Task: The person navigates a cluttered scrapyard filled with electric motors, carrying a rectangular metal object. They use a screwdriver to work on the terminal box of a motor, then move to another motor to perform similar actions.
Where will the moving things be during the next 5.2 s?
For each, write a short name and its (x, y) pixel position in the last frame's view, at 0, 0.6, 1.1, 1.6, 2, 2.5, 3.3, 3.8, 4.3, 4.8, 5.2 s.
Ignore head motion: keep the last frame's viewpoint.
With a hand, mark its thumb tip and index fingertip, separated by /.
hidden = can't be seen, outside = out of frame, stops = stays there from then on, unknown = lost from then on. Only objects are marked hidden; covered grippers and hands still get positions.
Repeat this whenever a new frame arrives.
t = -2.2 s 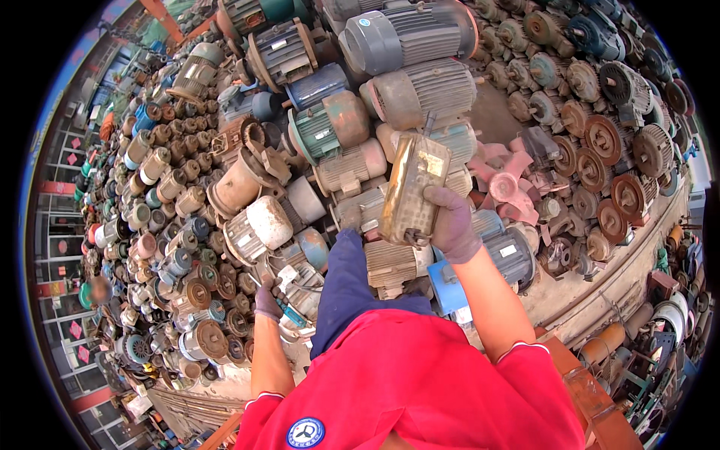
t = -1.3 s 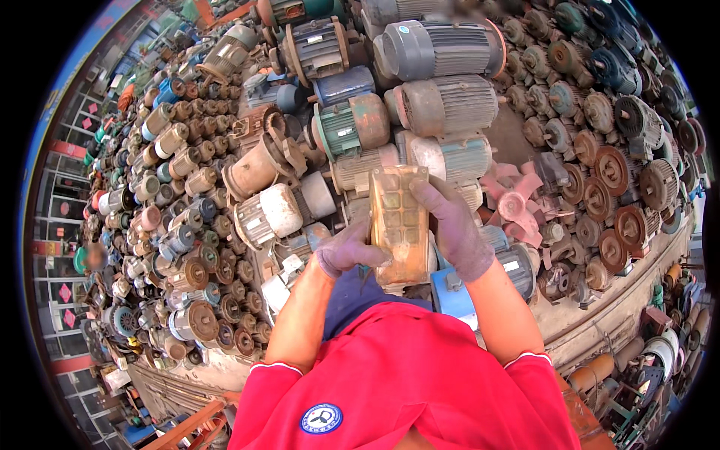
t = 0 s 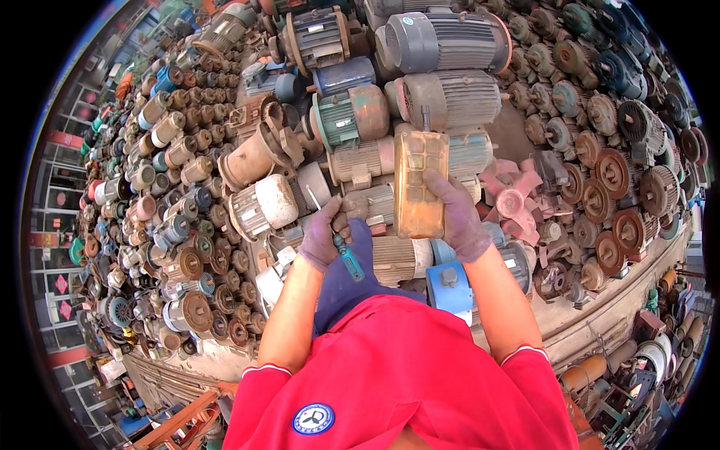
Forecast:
yellowish rectangular hoist remote control: (421, 184) (453, 226) (451, 233) (448, 235) (442, 243) (433, 252) (425, 254) (417, 255) stops
teal-handled screwdriver: (341, 245) (311, 252) (308, 285) (312, 289) (314, 289) (308, 296) (241, 241) (200, 210) hidden hidden hidden
ribbed beige flange motor with pale blue fan cover: (225, 30) (225, 30) (225, 30) (225, 30) (225, 30) (225, 30) (225, 30) (207, 172) (211, 237) (213, 248) (214, 238)
left hand: (337, 201)/(351, 212) (304, 221)/(303, 229) (296, 253)/(299, 259) (299, 258)/(303, 263) (299, 257)/(306, 262) (298, 261)/(304, 267) (244, 225)/(243, 228) (214, 205)/(198, 206) (227, 266)/(213, 265) (237, 275)/(220, 276) (236, 261)/(221, 265)
right hand: (431, 175)/(415, 172) (460, 218)/(448, 214) (445, 245)/(443, 233) (453, 236)/(443, 230) (444, 247)/(436, 238) (440, 253)/(433, 244) (430, 255)/(421, 246) (421, 256)/(414, 247) (412, 256)/(406, 248) stops

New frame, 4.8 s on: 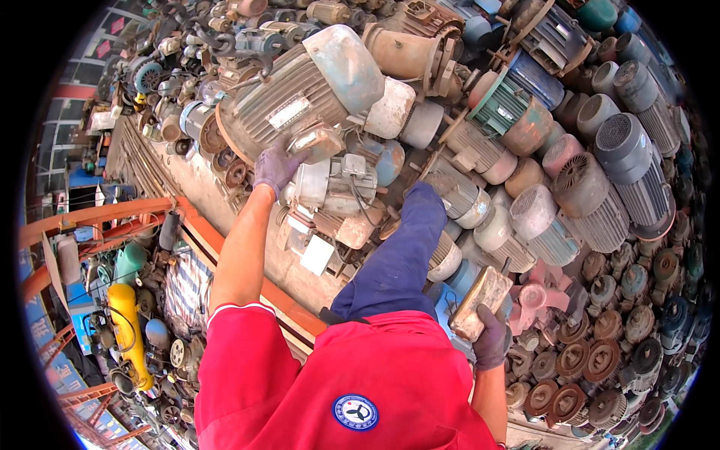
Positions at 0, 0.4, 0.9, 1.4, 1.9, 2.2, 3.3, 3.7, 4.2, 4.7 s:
yellowish rectangular hoist remote control: (480, 304) (482, 299) (477, 294) (482, 289) (486, 278) (482, 279) (489, 251) (505, 241) (495, 268) (486, 283)
teal-handled screwdriver: hidden hidden hidden hidden hidden hidden (279, 88) (299, 84) (324, 81) (346, 80)
ribbed beige flange motor with pale blue fan cover: (298, 96) (399, 52) (371, 20) (326, 21) (341, 24) (343, 22) (400, 25) (408, 67) (466, 58) (454, 61)
left hand: (310, 153)/(287, 134) (322, 138)/(298, 124) (335, 115)/(310, 102) (349, 101)/(325, 89) (360, 96)/(335, 85) (368, 94)/(340, 85) (300, 94)/(279, 86) (288, 104)/(269, 98) (336, 95)/(318, 89) (361, 93)/(339, 90)
right hand: (485, 307)/(482, 291) (484, 303)/(480, 288) (481, 299)/(476, 286) (484, 293)/(480, 277) (488, 282)/(486, 268) (485, 283)/(480, 270) (495, 253)/(489, 240) (511, 250)/(508, 225) (509, 265)/(496, 249) (499, 283)/(486, 268)

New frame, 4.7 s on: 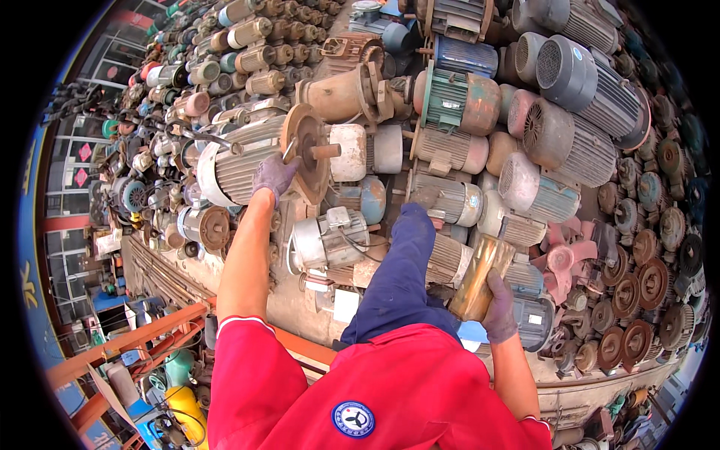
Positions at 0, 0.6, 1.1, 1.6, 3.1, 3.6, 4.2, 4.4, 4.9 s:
yellowish rectangular hoist remote control: (481, 277) (484, 295) (490, 306) (515, 337) (500, 351) (492, 351) (497, 343) (495, 340) (504, 344)
teal-handled screwdriver: (286, 153) (249, 210) (295, 161) (369, 146) (453, 218) (457, 223) (382, 242) (375, 271) (391, 186)
ribbed beige flange motor with pale blue fan cover: (264, 157) (292, 160) (356, 146) (445, 146) (472, 180) (458, 180) (461, 186) (455, 188) (464, 191)
left hand: (302, 159)/(285, 163) (281, 189)/(260, 170) (347, 170)/(327, 140) (434, 166)/(411, 135) (494, 229)/(481, 201) (487, 234)/(481, 221) (409, 241)/(393, 238) (406, 234)/(392, 242) (404, 185)/(384, 191)
right hand: (492, 271)/(477, 262) (498, 287)/(480, 279) (500, 300)/(487, 287) (518, 332)/(507, 315) (511, 346)/(498, 333) (504, 343)/(490, 331) (509, 336)/(496, 324) (510, 332)/(497, 319) (523, 339)/(509, 324)

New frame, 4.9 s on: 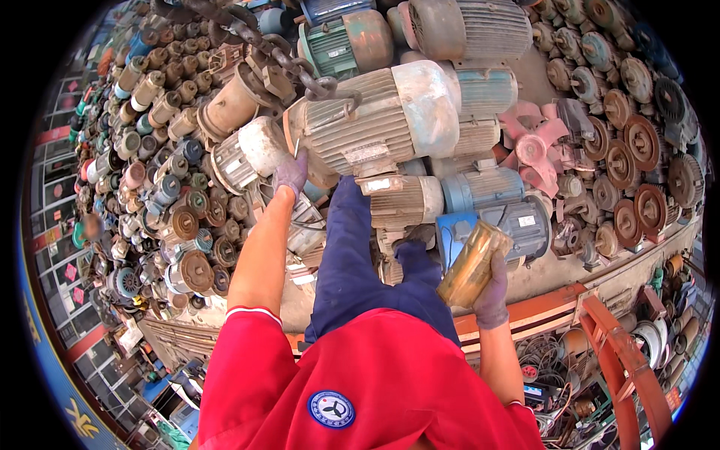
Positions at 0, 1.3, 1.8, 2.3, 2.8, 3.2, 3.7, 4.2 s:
yellowish rectangular hoist remote control: (474, 264) (487, 255) (479, 244) (478, 238) (474, 226) (469, 213) stops
teal-handled screwdriver: (296, 155) (283, 173) (304, 187) (349, 175) (354, 176) (358, 181) (364, 189) (365, 185)
left hand: (304, 147)/(294, 162) (301, 135)/(288, 149) (320, 166)/(316, 174) (378, 169)/(365, 153) (387, 171)/(375, 158) (388, 179)/(375, 168) (390, 190)/(382, 169) (387, 187)/(384, 166)
right hand: (501, 250)/(479, 238) (487, 248)/(487, 248) (476, 243)/(486, 242) (481, 236)/(494, 234) (388, 146)/(403, 149) (403, 152)/(409, 155) (407, 158)/(414, 160) (408, 158)/(414, 156)

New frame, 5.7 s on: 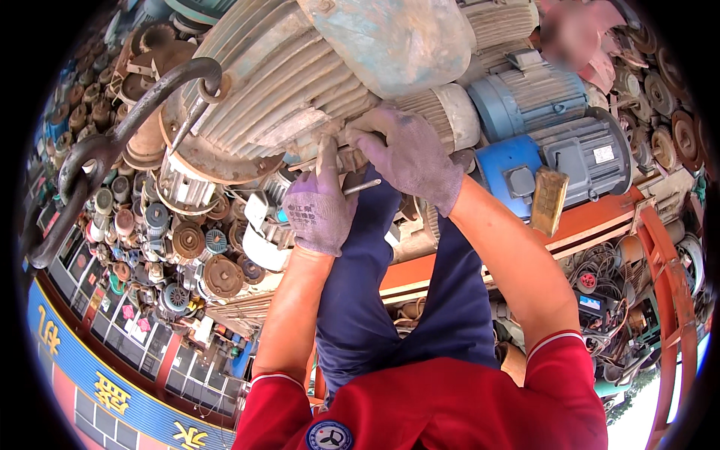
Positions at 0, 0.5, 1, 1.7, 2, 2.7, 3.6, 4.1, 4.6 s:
teal-handled screwdriver: (331, 199) (329, 201) (326, 199) (334, 208) (334, 208) (329, 203) (316, 188) (318, 177) (330, 161)
ribbed beige flange motor with pale blue fan cover: (309, 67) (305, 73) (309, 74) (326, 84) (329, 81) (324, 82) (301, 78) (305, 73) (311, 78)
left hand: (352, 189)/(327, 136) (353, 190)/(336, 139) (354, 192)/(335, 161) (359, 199)/(348, 169) (366, 198)/(352, 171) (363, 191)/(346, 175) (346, 176)/(333, 161) (352, 167)/(332, 156) (362, 161)/(342, 153)
right hand: (357, 135)/(361, 128) (358, 123)/(362, 114) (364, 145)/(362, 133) (365, 159)/(378, 154) (368, 157)/(373, 153) (355, 158)/(356, 152) (357, 116)/(356, 120) (357, 114)/(355, 113) (365, 127)/(378, 124)

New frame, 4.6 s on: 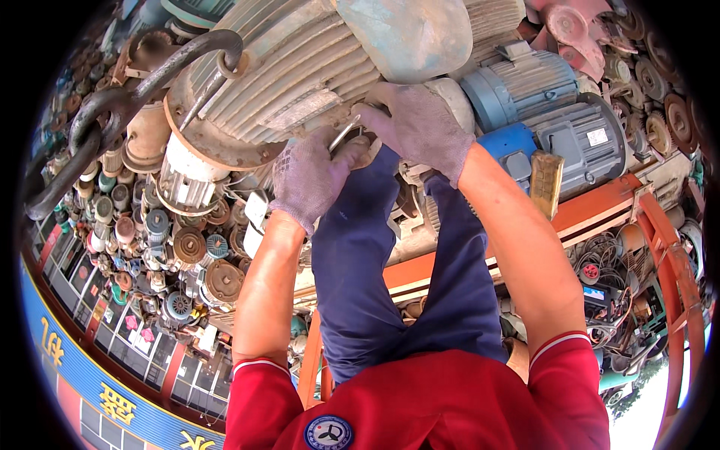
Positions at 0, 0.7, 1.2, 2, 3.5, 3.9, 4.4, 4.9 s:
teal-handled screwdriver: (332, 146) (350, 157) (357, 174) (349, 170) (332, 162) (322, 156) (266, 225) (302, 230)
ribbed beige flange motor with pale blue fan cover: (312, 67) (331, 77) (339, 88) (329, 91) (312, 64) (287, 39) (257, 59) (201, 110)
left hand: (363, 144)/(343, 139) (388, 163)/(355, 146) (393, 170)/(363, 156) (373, 170)/(352, 166) (357, 154)/(343, 157) (344, 146)/(334, 141) (282, 221)/(295, 201) (333, 221)/(349, 204)
right hand: (365, 111)/(377, 110) (388, 130)/(395, 123) (405, 144)/(405, 138) (377, 149)/(379, 167) (393, 101)/(390, 103) (516, 148)/(511, 142) (534, 179)/(525, 164) unknown

